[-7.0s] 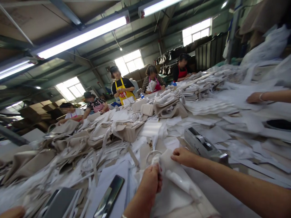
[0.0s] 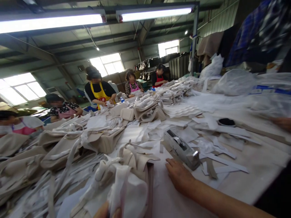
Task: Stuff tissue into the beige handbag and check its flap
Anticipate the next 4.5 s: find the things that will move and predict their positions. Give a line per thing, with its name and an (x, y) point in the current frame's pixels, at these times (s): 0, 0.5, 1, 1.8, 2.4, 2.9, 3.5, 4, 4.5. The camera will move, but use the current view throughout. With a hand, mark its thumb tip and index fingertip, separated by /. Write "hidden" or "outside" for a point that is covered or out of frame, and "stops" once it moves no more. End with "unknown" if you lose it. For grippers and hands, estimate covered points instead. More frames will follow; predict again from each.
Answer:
beige handbag: hidden hidden (122, 207) (126, 211) (127, 208) (132, 213) (132, 207) (135, 211) (130, 212)
short beige strip: hidden hidden hidden hidden (177, 189) (179, 189) (178, 192) (163, 217) outside
right hand: (174, 172)/(166, 164) (173, 161)/(171, 163) (193, 188)/(189, 188) (185, 181)/(183, 186) (185, 189)/(183, 186) (187, 196)/(184, 192) (189, 197)/(185, 195) (163, 216)/outside outside

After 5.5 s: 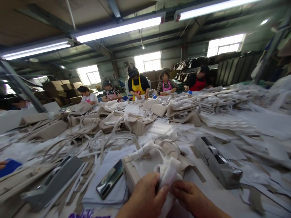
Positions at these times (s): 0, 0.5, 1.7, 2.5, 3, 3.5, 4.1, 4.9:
beige handbag: (154, 171) (150, 171) (147, 169) (146, 169) (148, 168) (149, 167) (151, 169) (152, 170)
short beige strip: (175, 195) (173, 202) hidden hidden hidden (162, 174) (165, 187) (167, 186)
left hand: (165, 186)/(162, 192) (162, 187)/(160, 192) (163, 193)/(161, 189) (164, 194)/(162, 188) unknown
right hand: (170, 189)/(173, 200) (168, 189)/(167, 195) unknown

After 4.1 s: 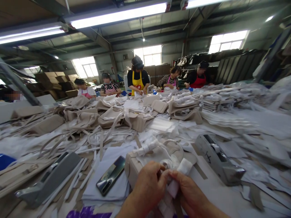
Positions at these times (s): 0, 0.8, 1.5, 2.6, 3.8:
beige handbag: (156, 168) (157, 169) (158, 172) (159, 174) (156, 177)
short beige strip: (172, 188) (173, 186) (175, 193) (183, 191) (170, 180)
left hand: (165, 172)/(166, 175) (170, 176)/(167, 175) (182, 191)/(172, 182) (175, 184)/(168, 183) (177, 188)/(175, 186)
right hand: (169, 172)/(167, 171) (170, 170)/(167, 168) (171, 172)/(168, 171) (187, 199)/(182, 188) (174, 176)/(167, 171)

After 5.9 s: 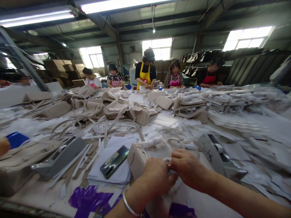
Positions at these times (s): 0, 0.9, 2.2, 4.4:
beige handbag: (156, 168) (163, 165) (165, 156) (161, 159)
left hand: (177, 176)/(171, 176) (179, 181)/(173, 180) (173, 169)/(170, 173) (169, 174)/(168, 174)
right hand: (173, 165)/(176, 174) (189, 182)/(177, 173) (248, 179)/(251, 188) (175, 173)/(172, 174)

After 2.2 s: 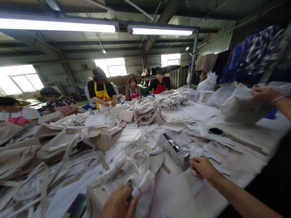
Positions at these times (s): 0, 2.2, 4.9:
beige handbag: (125, 185) (119, 192) (146, 203)
short beige strip: (130, 197) (128, 206) hidden
left hand: (134, 196)/(134, 202) (130, 206)/(130, 206) unknown
right hand: (190, 162)/(194, 169) (131, 204)/(134, 203) (155, 170)/(154, 168)

